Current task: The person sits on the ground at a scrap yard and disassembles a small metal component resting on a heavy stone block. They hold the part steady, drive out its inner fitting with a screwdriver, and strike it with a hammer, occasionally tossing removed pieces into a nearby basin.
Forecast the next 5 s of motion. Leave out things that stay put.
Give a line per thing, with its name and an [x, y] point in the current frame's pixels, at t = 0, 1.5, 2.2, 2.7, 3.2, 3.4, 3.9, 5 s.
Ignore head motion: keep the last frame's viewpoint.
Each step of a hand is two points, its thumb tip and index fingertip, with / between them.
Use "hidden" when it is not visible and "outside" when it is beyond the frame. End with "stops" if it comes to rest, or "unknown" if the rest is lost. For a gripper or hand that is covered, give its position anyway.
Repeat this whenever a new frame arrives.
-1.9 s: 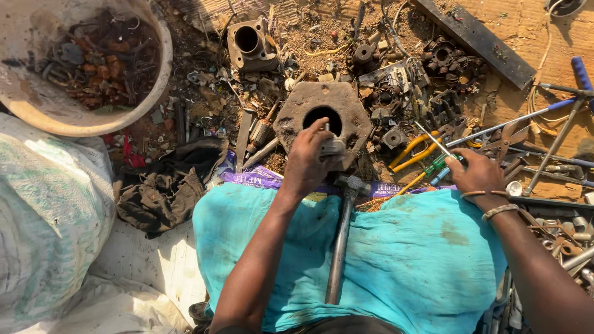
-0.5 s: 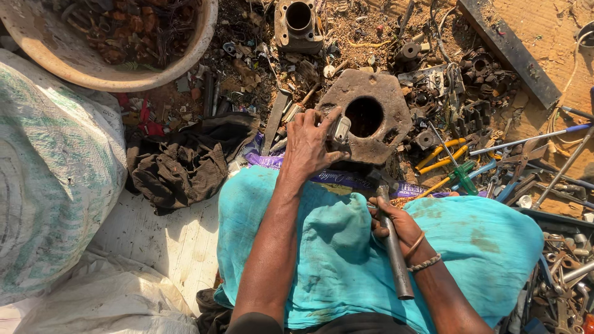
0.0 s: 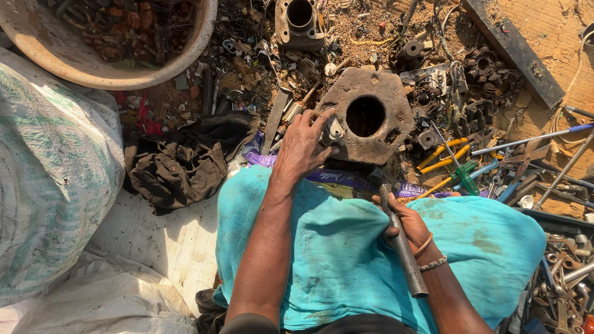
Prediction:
metal-handled hammer: [397, 230] [379, 170] [389, 162] [391, 165] [367, 165] [374, 152] [371, 160] [385, 238]
small gray metal component: [333, 129] [334, 131] [327, 131] [321, 140] [328, 138] [329, 137] [329, 140] [351, 146]
left hand: [336, 155]/[333, 108] [335, 152]/[327, 111] [342, 147]/[314, 120] [334, 149]/[312, 120] [334, 147]/[317, 127] [336, 145]/[319, 128] [336, 148]/[323, 135] [353, 160]/[355, 132]
right hand: [392, 192]/[373, 195] [369, 178]/[384, 141] [377, 164]/[390, 128] [379, 168]/[391, 136] [355, 161]/[363, 131] [363, 157]/[375, 124] [360, 160]/[368, 130] [441, 176]/[462, 175]

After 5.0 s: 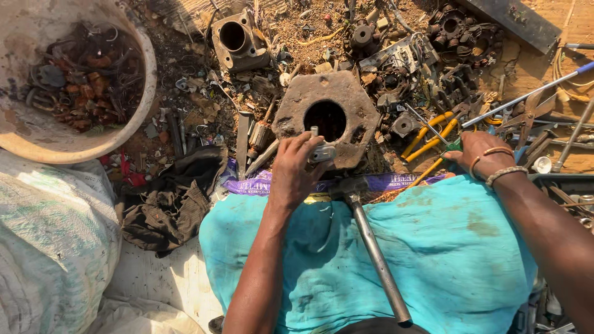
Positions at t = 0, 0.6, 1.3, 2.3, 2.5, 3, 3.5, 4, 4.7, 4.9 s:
green-handled screwdriver: [443, 139] [463, 158] [431, 181] [433, 173] [427, 173] [448, 175] [435, 191] [439, 185] [445, 151] [444, 158]
small gray metal component: [321, 151] [367, 142] [364, 150] [376, 140] hidden hidden hidden hidden hidden hidden
left hand: [328, 165]/[320, 137] [368, 155]/[369, 121] [386, 152]/[383, 125] [395, 126]/[395, 119] [404, 120]/[390, 133] [389, 121]/[373, 130] [386, 120]/[373, 132] [386, 121]/[375, 131] [381, 112]/[371, 121] [380, 113]/[368, 119]
right hand: [439, 154]/[465, 147] [480, 175]/[486, 156] [447, 202]/[447, 174] [463, 199]/[430, 172] [463, 196]/[427, 169] [456, 201]/[446, 174] [429, 201]/[438, 187] [472, 208]/[448, 179] [458, 153]/[484, 136] [464, 176]/[484, 167]

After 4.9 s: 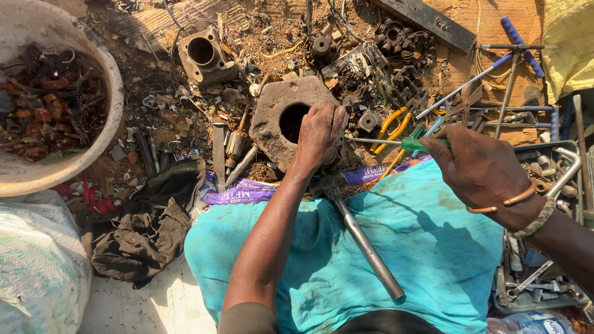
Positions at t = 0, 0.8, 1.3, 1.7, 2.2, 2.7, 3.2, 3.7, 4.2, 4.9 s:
green-handled screwdriver: [405, 143] [399, 144] [405, 146] [403, 149] [404, 143] [405, 143] [437, 138] [405, 147] [449, 171] [412, 188]
left hand: [344, 111]/[334, 119] [341, 153]/[342, 130] [343, 145]/[344, 134] [344, 145]/[344, 134] [345, 144]/[345, 133] [346, 145]/[345, 134] [342, 130]/[343, 120] outside [355, 138]/[314, 115] [334, 152]/[335, 123]
right hand: [424, 152]/[438, 143] [410, 164]/[418, 135] [378, 141]/[394, 130] [375, 145]/[393, 134] [375, 142]/[387, 130] [376, 141]/[395, 122] [415, 142]/[433, 122] [414, 144]/[404, 145] [458, 200]/[450, 162] [418, 208]/[410, 183]

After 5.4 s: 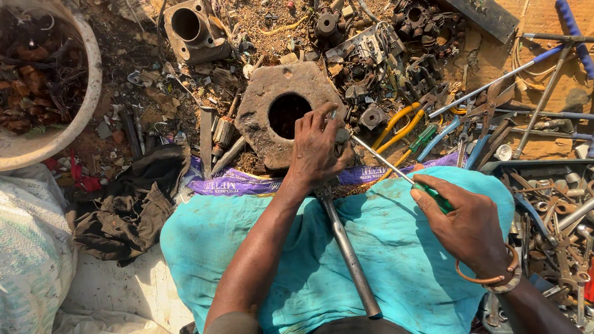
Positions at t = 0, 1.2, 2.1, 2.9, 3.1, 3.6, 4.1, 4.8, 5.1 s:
metal-handled hammer: [343, 241] [343, 241] [343, 241] [343, 241] [343, 241] [343, 241] [343, 241] [350, 234] [384, 211]
green-handled screwdriver: [410, 181] [406, 171] [399, 175] [392, 182] [393, 183] [389, 181] [446, 117] [432, 123] [432, 123]
small gray metal component: [340, 133] [335, 131] hidden hidden hidden hidden [319, 145] [340, 131] [338, 132]
left hand: [348, 146]/[340, 121] [339, 122]/[335, 120] [338, 118]/[330, 122] [336, 125]/[330, 126] [336, 133]/[331, 130] [336, 132]/[330, 127] [323, 159]/[318, 130] [347, 142]/[339, 112] [349, 144]/[332, 118]
right hand: [415, 197]/[418, 177] [416, 172]/[407, 172] [400, 188]/[394, 173] [403, 182]/[393, 190] [400, 187]/[397, 177] [394, 188]/[387, 183] [440, 129]/[451, 116] [352, 229]/[344, 223] [378, 235]/[391, 208]

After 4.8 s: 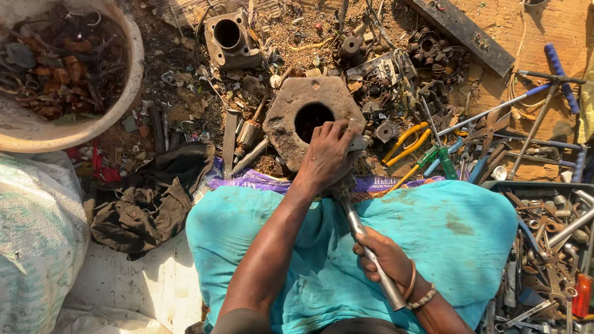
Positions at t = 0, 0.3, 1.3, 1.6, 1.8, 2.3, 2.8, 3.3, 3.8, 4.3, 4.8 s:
metal-handled hammer: [362, 239] [397, 217] [444, 180] [393, 191] [413, 188] [390, 192] [384, 195] [367, 194] [373, 219] [359, 240] [359, 240]
small gray metal component: [355, 143] [353, 143] [352, 149] [352, 153] [329, 142] [323, 155] [320, 151] [320, 151] [319, 150] [350, 150] [352, 149]
left hand: [361, 154]/[356, 126] [363, 156]/[348, 131] [362, 161]/[350, 140] [359, 165]/[350, 139] [338, 157]/[326, 128] [324, 167]/[322, 140] [325, 165]/[314, 138] [316, 164]/[317, 137] [323, 164]/[317, 136] [352, 164]/[356, 133] [359, 163]/[357, 130]
right hand: [361, 236]/[352, 232] [388, 242]/[398, 217] [418, 211]/[424, 194] [382, 211]/[388, 193] [399, 214]/[406, 194] [382, 230]/[393, 204] [373, 228]/[393, 196] [362, 223]/[377, 190] [367, 243]/[377, 220] [412, 198]/[415, 193] [461, 167]/[466, 161]

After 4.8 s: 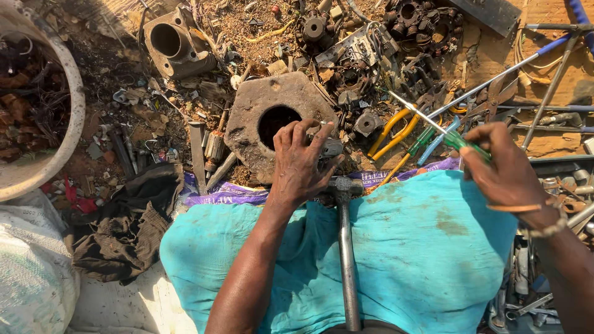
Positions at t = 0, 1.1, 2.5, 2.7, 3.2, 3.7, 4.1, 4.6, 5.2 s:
green-handled screwdriver: [442, 131] [408, 176] [407, 174] [407, 182] [404, 187] [394, 198] [393, 197] [391, 197] [381, 197]
small gray metal component: [329, 147] [333, 148] [314, 155] [318, 155] [325, 148] [325, 155] [322, 156] [323, 156] hidden
left hand: [341, 161]/[332, 126] [344, 151]/[334, 132] [310, 129]/[308, 134] [318, 124]/[309, 135] [337, 135]/[326, 131] [333, 135]/[325, 143] [327, 127]/[326, 143] [327, 128]/[327, 142] [336, 144]/[329, 153]
right hand: [459, 151]/[465, 143] [421, 198]/[419, 176] [417, 186]/[414, 171] [416, 196]/[413, 180] [415, 202]/[412, 184] [403, 212]/[400, 195] [401, 211]/[399, 193] [401, 211]/[398, 193] [392, 207]/[387, 196]

